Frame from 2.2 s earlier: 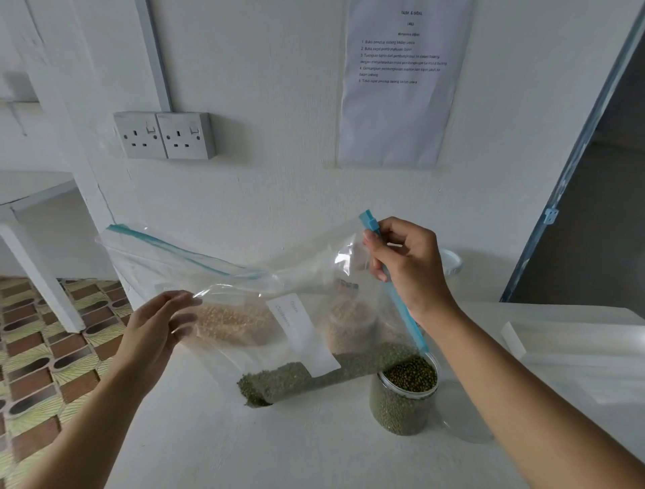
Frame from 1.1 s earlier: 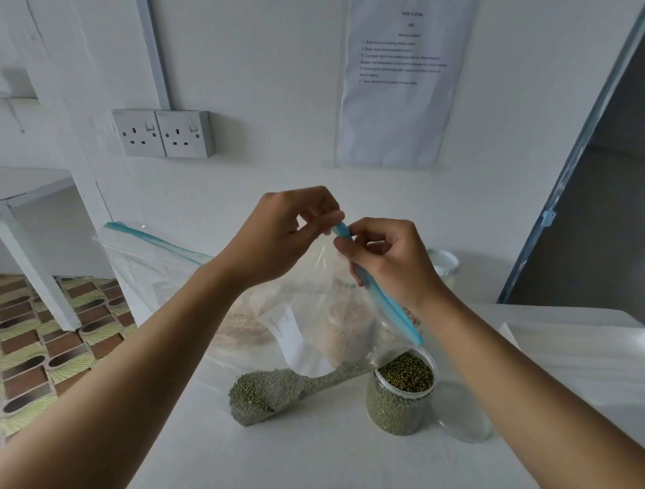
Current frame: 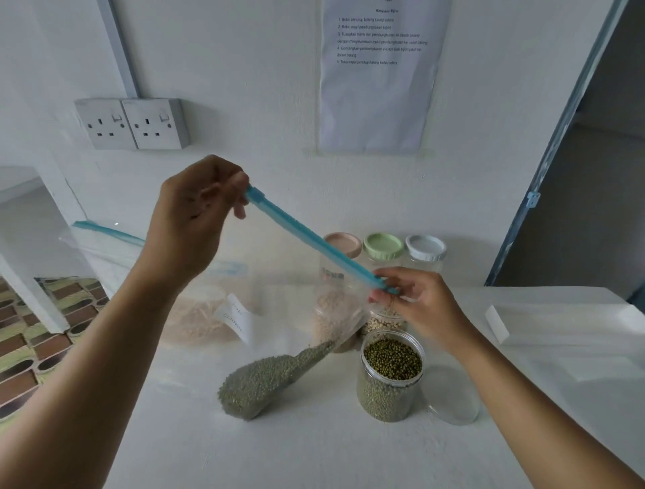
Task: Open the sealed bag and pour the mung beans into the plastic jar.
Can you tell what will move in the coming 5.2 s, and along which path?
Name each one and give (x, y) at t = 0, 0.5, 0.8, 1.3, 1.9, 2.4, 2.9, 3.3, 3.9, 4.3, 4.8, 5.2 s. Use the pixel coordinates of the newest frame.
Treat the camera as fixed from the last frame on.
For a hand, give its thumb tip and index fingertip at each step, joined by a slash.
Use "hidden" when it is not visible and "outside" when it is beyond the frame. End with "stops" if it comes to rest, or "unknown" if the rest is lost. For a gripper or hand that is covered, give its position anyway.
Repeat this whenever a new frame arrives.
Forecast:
clear zip bag of mung beans: (272, 318) (211, 333) (183, 340) (174, 343) (185, 357) (203, 368) stops
clear plastic lid: (450, 395) (450, 395) (450, 395) (450, 395) (450, 395) (450, 395) (450, 395) (450, 395) (450, 395) (446, 375) (439, 320) (400, 349)
left hand: (244, 177)/(249, 192) (65, 228)/(85, 240) (34, 245)/(62, 255) (37, 246)/(65, 255) (88, 278)/(104, 291) (122, 302)/(126, 312) (87, 273)/(102, 283) (253, 277)/(255, 291) (421, 371)/(395, 336) (425, 385)/(386, 335) (414, 386)/(373, 334) (405, 382)/(372, 334)
right hand: (373, 297)/(371, 273) (279, 253)/(265, 237) (249, 248)/(238, 243) (244, 249)/(236, 244) (253, 266)/(252, 263) (259, 302)/(259, 302) (274, 268)/(268, 279) (333, 286)/(331, 297) (437, 398)/(435, 362) (433, 400)/(420, 345) (427, 341)/(445, 313) (393, 379)/(385, 328)

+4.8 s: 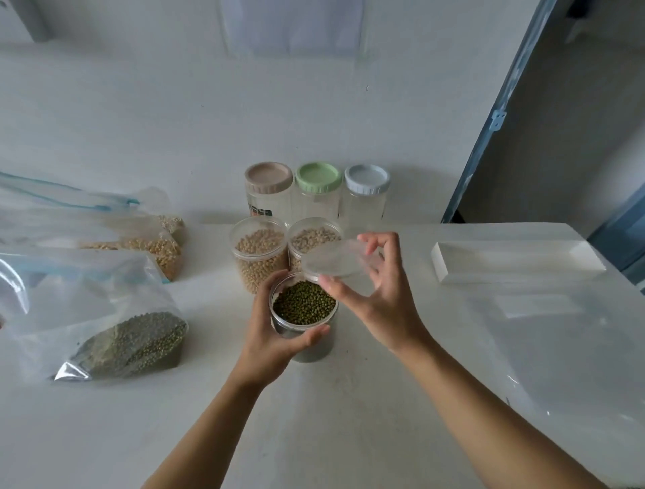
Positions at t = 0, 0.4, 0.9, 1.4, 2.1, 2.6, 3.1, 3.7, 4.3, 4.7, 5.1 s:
clear plastic lid: (341, 260) (302, 293) (298, 297) stops
left hand: (325, 329)/(289, 276) (316, 325)/(290, 276) (316, 337)/(289, 281) stops
right hand: (323, 284)/(357, 252) (294, 324)/(291, 270) (281, 324)/(268, 266) (278, 329)/(273, 274) (261, 309)/(301, 257) (298, 336)/(258, 292) (279, 338)/(264, 282) (294, 343)/(258, 292) (288, 336)/(262, 285) (277, 329)/(270, 268) (318, 336)/(262, 298)

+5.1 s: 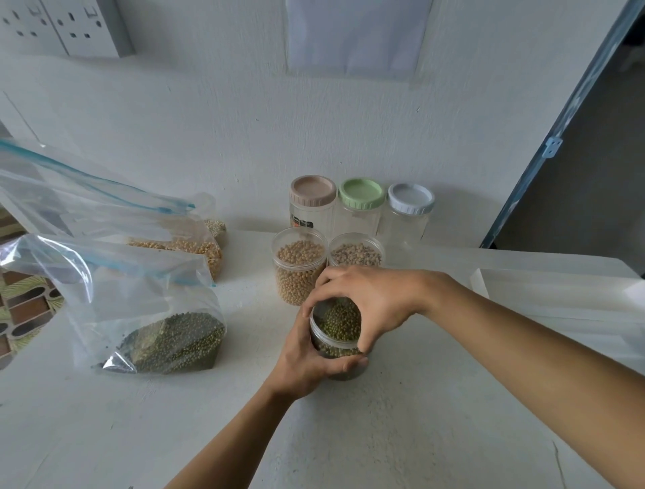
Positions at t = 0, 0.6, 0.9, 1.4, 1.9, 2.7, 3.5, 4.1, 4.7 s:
short clear jar of mung beans: (340, 336) (339, 337) (340, 336) (342, 337) (340, 337) (344, 336) (345, 339) (358, 337) (423, 298)
clear plastic lid: (340, 317) (340, 317) (341, 313) (343, 316) (341, 316) (345, 316) (346, 317) (359, 316) (426, 278)
left hand: (351, 355)/(329, 296) (356, 354)/(330, 295) (355, 353)/(329, 294) (350, 357)/(328, 295) (358, 354)/(330, 294) (355, 352)/(335, 291) (365, 353)/(340, 296) (329, 319)/(343, 310) (424, 286)/(425, 301)
right hand: (359, 354)/(304, 310) (321, 345)/(311, 294) (351, 349)/(309, 305) (310, 315)/(333, 285) (326, 343)/(313, 291) (332, 318)/(357, 288) (325, 345)/(315, 285) (363, 321)/(356, 305) (445, 275)/(437, 285)

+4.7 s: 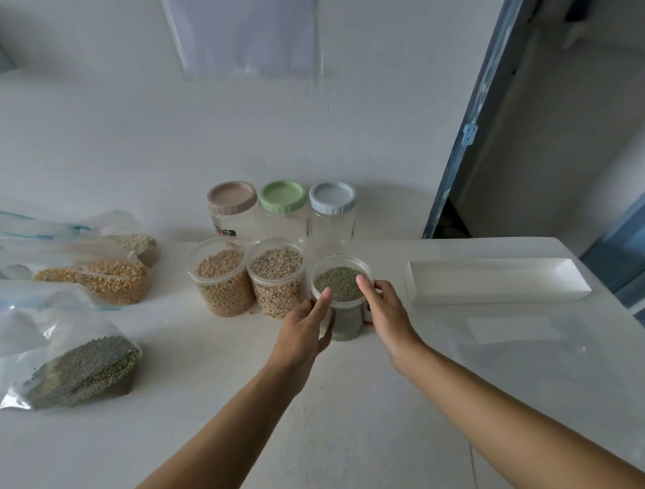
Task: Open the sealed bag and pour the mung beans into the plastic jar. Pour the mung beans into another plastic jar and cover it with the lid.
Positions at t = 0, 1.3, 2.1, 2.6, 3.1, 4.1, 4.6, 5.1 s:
short clear jar of mung beans: (341, 300) (333, 278) stops
clear plastic lid: (341, 280) (335, 260) stops
tall clear plastic jar: (332, 228) (332, 228) (343, 203) (262, 249) (225, 356) (244, 355) (249, 352) (273, 334)
pale blue screw lid: (333, 197) (333, 197) (346, 171) (268, 209) (219, 317) (217, 319) (229, 315) (310, 267)
left hand: (332, 290)/(342, 304) (298, 219)/(307, 218) (321, 167)/(315, 152) (233, 212)/(252, 187) (238, 372)/(215, 295) (253, 366)/(247, 302) (252, 364)/(257, 314) (279, 362)/(275, 294)
right hand: (360, 275)/(360, 285) (335, 208)/(362, 191) (328, 199)/(366, 147) (258, 255)/(285, 178) (198, 358)/(209, 276) (153, 333)/(163, 301) (182, 333)/(201, 281) (310, 247)/(287, 238)

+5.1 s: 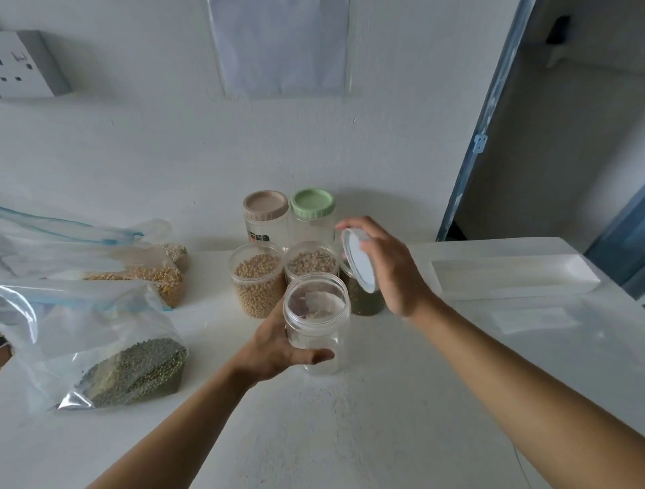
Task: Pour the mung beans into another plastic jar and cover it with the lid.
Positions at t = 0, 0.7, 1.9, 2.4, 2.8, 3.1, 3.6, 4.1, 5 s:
clear zip bag of mung beans: (89, 343) (89, 343) (89, 343) (98, 355) (83, 344) (42, 331) outside outside outside
tall clear plastic jar: (317, 328) (348, 325) (343, 319) stops
pale blue screw lid: (360, 260) (394, 343) hidden hidden hidden hidden hidden hidden hidden
left hand: (326, 353)/(318, 291) (357, 357)/(332, 281) outside (45, 289)/(68, 294) (44, 276)/(76, 280) outside/(29, 248) outside outside outside
right hand: (362, 241)/(338, 234) (392, 331)/(390, 322) (59, 279)/(98, 276) (99, 304)/(111, 310) (96, 261)/(89, 252) (100, 221)/(68, 197) (50, 203)/(42, 197) (19, 266)/outside outside

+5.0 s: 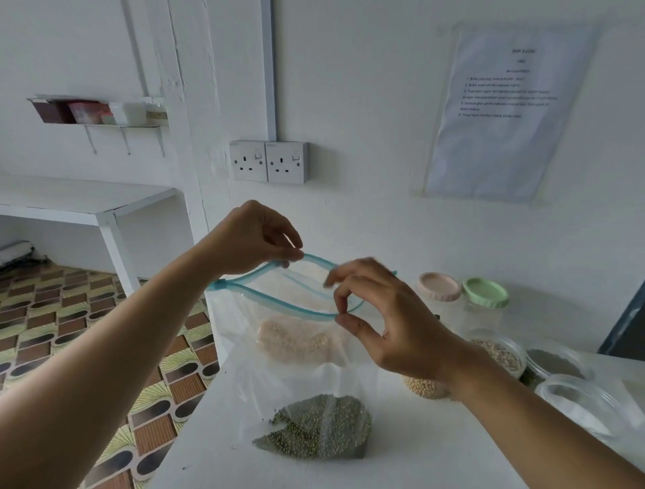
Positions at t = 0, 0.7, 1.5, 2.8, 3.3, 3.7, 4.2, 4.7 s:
clear zip bag of mung beans: (307, 368) (293, 371) (359, 343) (585, 301) (593, 299) (601, 299) (610, 292) (622, 292)
left hand: (300, 257)/(299, 248) (222, 380)/(250, 381) (277, 341)/(282, 345) (441, 186)/(439, 199) (482, 174)/(467, 194) (504, 171)/(487, 190) (539, 152)/(511, 178) (600, 130)/(526, 164)
right hand: (337, 318)/(342, 313) (219, 317)/(241, 287) (389, 247)/(397, 258) outside outside outside outside outside

